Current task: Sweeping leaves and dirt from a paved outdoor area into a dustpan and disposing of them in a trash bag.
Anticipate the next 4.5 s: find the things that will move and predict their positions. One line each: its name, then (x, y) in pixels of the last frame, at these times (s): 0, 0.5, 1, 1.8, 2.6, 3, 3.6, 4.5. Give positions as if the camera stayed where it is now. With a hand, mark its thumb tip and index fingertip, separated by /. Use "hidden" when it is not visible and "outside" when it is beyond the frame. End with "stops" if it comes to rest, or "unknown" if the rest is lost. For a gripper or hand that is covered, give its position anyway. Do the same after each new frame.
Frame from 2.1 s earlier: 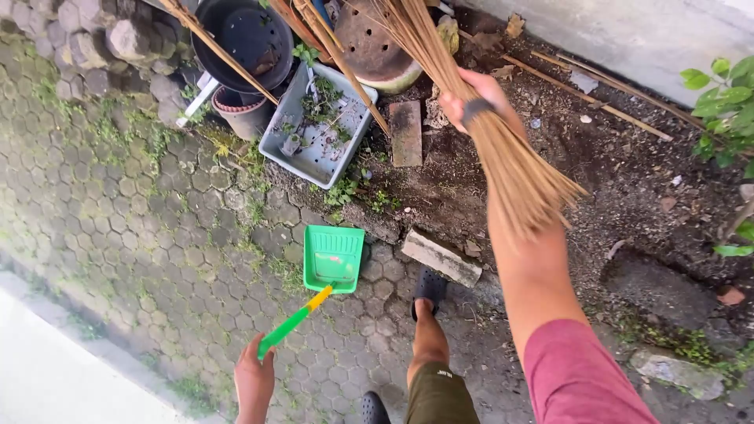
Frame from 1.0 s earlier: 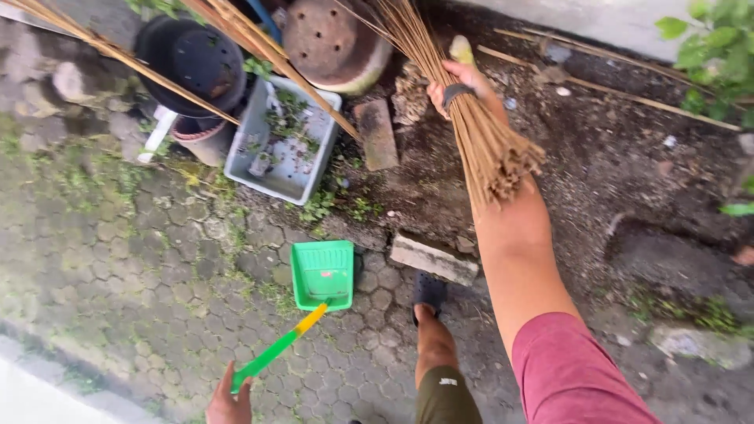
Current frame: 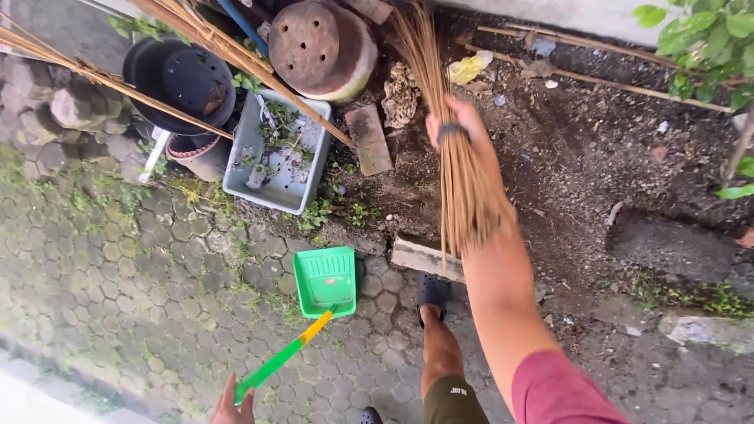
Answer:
stick broom: (452, 133) (422, 81) (412, 123) (466, 166) (558, 223) (600, 354) (596, 418) (554, 385)
green long-handled dustpan: (325, 296) (324, 297) (325, 297) (325, 297) (341, 314) (344, 318) (350, 329) (350, 341)
pale yellow leaf: (469, 67) (469, 67) (469, 67) (469, 67) (469, 67) (469, 67) (718, 271) (674, 352)
thin wooden stick: (601, 81) (601, 81) (601, 81) (601, 81) (601, 81) (601, 81) (616, 232) hidden
left hand: (252, 390)/(231, 372) (249, 384)/(226, 368) (253, 390)/(231, 373) (252, 386)/(231, 368) (248, 372)/(228, 350) (247, 365)/(230, 345) (246, 360)/(230, 337) (244, 374)/(231, 350)
right hand: (444, 94)/(427, 108) (403, 52)/(392, 56) (383, 83)/(381, 109) (459, 128)/(443, 139) (568, 185)/(563, 190) (619, 309)/(611, 290) (625, 387)/(617, 374) (581, 357)/(589, 343)

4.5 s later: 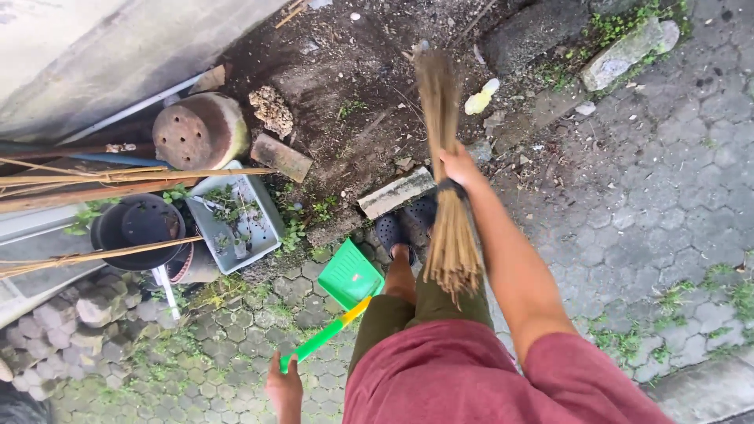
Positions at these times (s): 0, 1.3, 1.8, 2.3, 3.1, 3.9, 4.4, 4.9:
stick broom: (449, 184) (443, 126) (548, 269) (506, 248) (576, 284) (711, 271) (698, 269) (677, 246)
green long-handled dustpan: (352, 285) (356, 281) (357, 280) (365, 284) (376, 294) (460, 276) (484, 260) (491, 261)
pale yellow leaf: (481, 97) (481, 97) (584, 157) (560, 178) stops
left hand: (293, 355)/(276, 350) (293, 353)/(276, 348) (295, 343)/(280, 335) (295, 343)/(282, 333) (334, 361)/(320, 351) (430, 378)/(413, 361) (449, 346)/(438, 325) (469, 360)/(459, 340)
right hand: (438, 151)/(448, 140) (439, 97)/(431, 113) (546, 235)/(548, 227) (502, 216)/(506, 212) (560, 252)/(555, 252) (695, 241)/(683, 230) (682, 237)/(674, 228) (664, 217)/(662, 197)

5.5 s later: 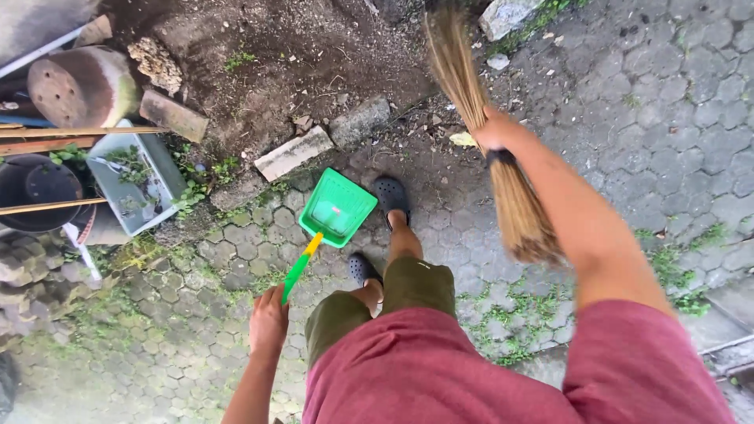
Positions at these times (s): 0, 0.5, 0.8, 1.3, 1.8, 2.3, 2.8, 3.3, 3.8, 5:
stick broom: (496, 151) (501, 136) (533, 206) (478, 166) (505, 161) (552, 263) (465, 266) (570, 275) (508, 223) (533, 207)
green long-handled dustpan: (332, 218) (329, 217) (326, 216) (325, 217) (323, 221) (323, 229) (328, 256) (365, 234) (413, 186) (391, 194)
left hand: (287, 306)/(281, 284) (284, 299)/(280, 279) (282, 298)/(279, 278) (276, 295)/(273, 275) (275, 290)/(273, 272) (277, 293)/(275, 274) (281, 308)/(281, 291) (320, 284)/(321, 266) (363, 233)/(360, 217) (345, 210)/(349, 204)
right hand: (478, 139)/(480, 118) (473, 126)/(484, 100) (499, 198)/(494, 158) (454, 164)/(455, 131) (484, 151)/(489, 117) (529, 257)/(527, 218) (446, 266)/(452, 229) (549, 264)/(585, 238) (488, 221)/(501, 193) (519, 199)/(545, 184)

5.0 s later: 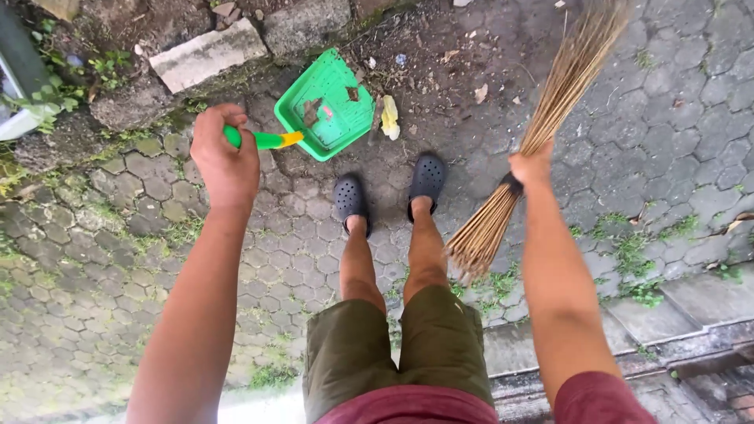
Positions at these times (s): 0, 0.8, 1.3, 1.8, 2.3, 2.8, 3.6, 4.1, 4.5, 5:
stick broom: (522, 168) (472, 264) (421, 273) (400, 181) (444, 177) (444, 247) (425, 220) (403, 248) (430, 230) (463, 264)
green long-handled dustpan: (318, 113) (299, 140) (289, 148) (284, 139) (286, 140) (278, 147) (270, 154) (274, 152) (281, 153) (297, 148)
left hand: (238, 129)/(240, 117) (243, 148)/(234, 127) (233, 160)/(223, 155) (231, 145)/(225, 146) (236, 138)/(230, 140) (230, 141)/(225, 144) (234, 141)/(224, 147) (234, 144)/(225, 147) (234, 147)/(225, 152) (243, 156)/(237, 157)
right hand: (505, 155)/(543, 139) (450, 250)/(486, 224) (394, 261)/(407, 226) (372, 178)/(399, 150) (416, 174)/(447, 143) (410, 241)/(435, 194) (408, 211)/(418, 182) (386, 246)/(384, 197) (416, 230)/(440, 195) (429, 256)/(462, 207)

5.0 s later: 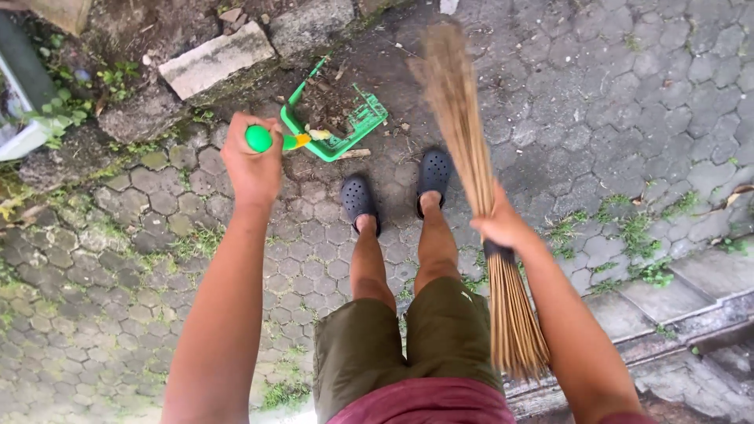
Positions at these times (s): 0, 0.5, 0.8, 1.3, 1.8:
stick broom: (492, 230) (421, 235) (558, 209) (597, 91) (697, 92)
green long-handled dustpan: (328, 118) (345, 119) (363, 97) (396, 71) (399, 73)
left hand: (275, 128)/(271, 127) (277, 135)/(275, 133) (287, 143)/(288, 139) (296, 118)/(291, 110) (293, 116)/(287, 105)
right hand: (459, 223)/(485, 176) (398, 241)/(409, 195) (533, 204)/(546, 165) (588, 81)/(587, 56) (686, 77)/(706, 62)

